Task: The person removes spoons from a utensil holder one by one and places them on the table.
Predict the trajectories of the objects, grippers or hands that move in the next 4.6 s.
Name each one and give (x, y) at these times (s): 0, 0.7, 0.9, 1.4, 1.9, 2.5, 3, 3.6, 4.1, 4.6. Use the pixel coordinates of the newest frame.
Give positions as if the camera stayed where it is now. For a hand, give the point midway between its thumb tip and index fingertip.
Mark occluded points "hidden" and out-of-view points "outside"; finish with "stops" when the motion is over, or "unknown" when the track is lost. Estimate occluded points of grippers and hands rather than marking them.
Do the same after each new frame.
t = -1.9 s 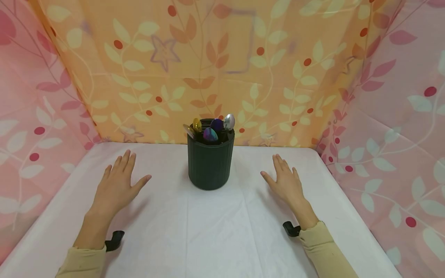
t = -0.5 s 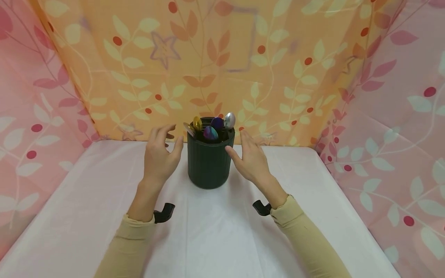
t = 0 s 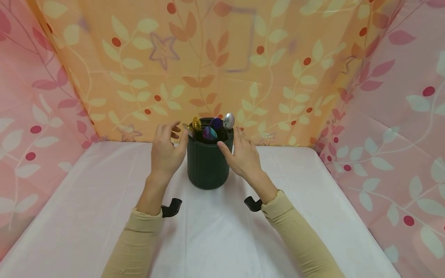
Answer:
silver spoon with black handle: (188, 130) (189, 130) (190, 130) (192, 128) (188, 121) (172, 114) (151, 109) (122, 137) (97, 157) (79, 177)
left hand: (182, 127) (185, 126) (185, 125) (185, 123) (179, 114) (154, 101) (123, 94) (101, 117) (88, 130) (79, 147)

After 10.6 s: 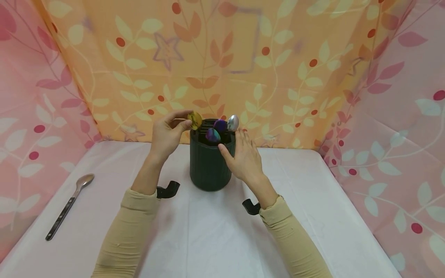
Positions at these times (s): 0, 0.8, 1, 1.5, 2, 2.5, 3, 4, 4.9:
gold spoon: (196, 121) (176, 113) (167, 110) (145, 109) (133, 133) (114, 166) (98, 189) (90, 202) (92, 201)
left hand: (190, 117) (161, 101) (150, 98) (122, 96) (116, 111) (113, 138) (105, 161) (98, 173) (99, 174)

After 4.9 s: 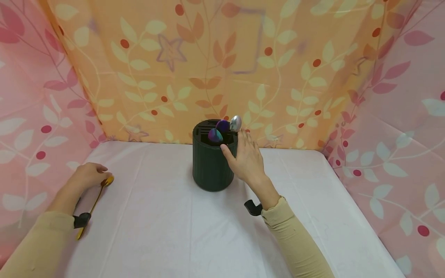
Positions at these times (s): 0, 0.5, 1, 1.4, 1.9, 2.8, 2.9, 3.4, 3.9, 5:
iridescent spoon with ornate handle: (215, 136) (215, 136) (215, 136) (215, 136) (215, 136) (215, 136) (215, 136) (217, 135) (216, 135) (199, 124)
left hand: (104, 173) (109, 162) (120, 145) (134, 130) (160, 121) (207, 131) (208, 132) (212, 133) (211, 131) (187, 117)

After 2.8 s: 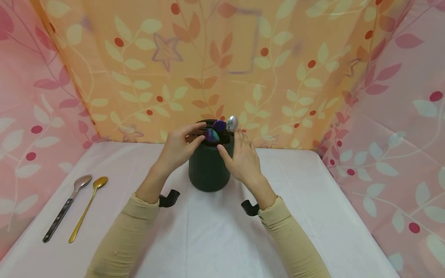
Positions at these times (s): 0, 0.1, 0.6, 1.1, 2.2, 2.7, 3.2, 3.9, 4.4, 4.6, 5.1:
iridescent spoon with ornate handle: (212, 136) (212, 136) (213, 136) (212, 135) (195, 124) (185, 121) (164, 114) (137, 124) (127, 154) (122, 164) (110, 189)
left hand: (203, 132) (205, 132) (208, 133) (207, 131) (184, 117) (165, 109) (138, 101) (112, 107) (112, 129) (114, 138) (113, 160)

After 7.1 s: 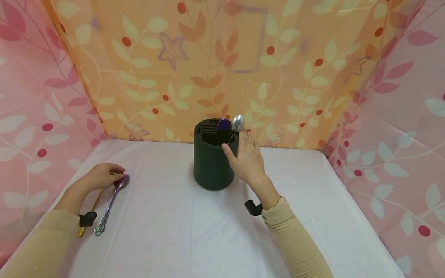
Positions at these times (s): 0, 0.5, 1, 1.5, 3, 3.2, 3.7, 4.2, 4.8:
dark blue round spoon: (224, 126) (224, 126) (224, 126) (224, 126) (222, 125) (220, 125) (215, 123) (209, 118) (201, 110)
left hand: (121, 175) (130, 159) (150, 134) (183, 124) (222, 125) (220, 125) (212, 120) (205, 114) (197, 104)

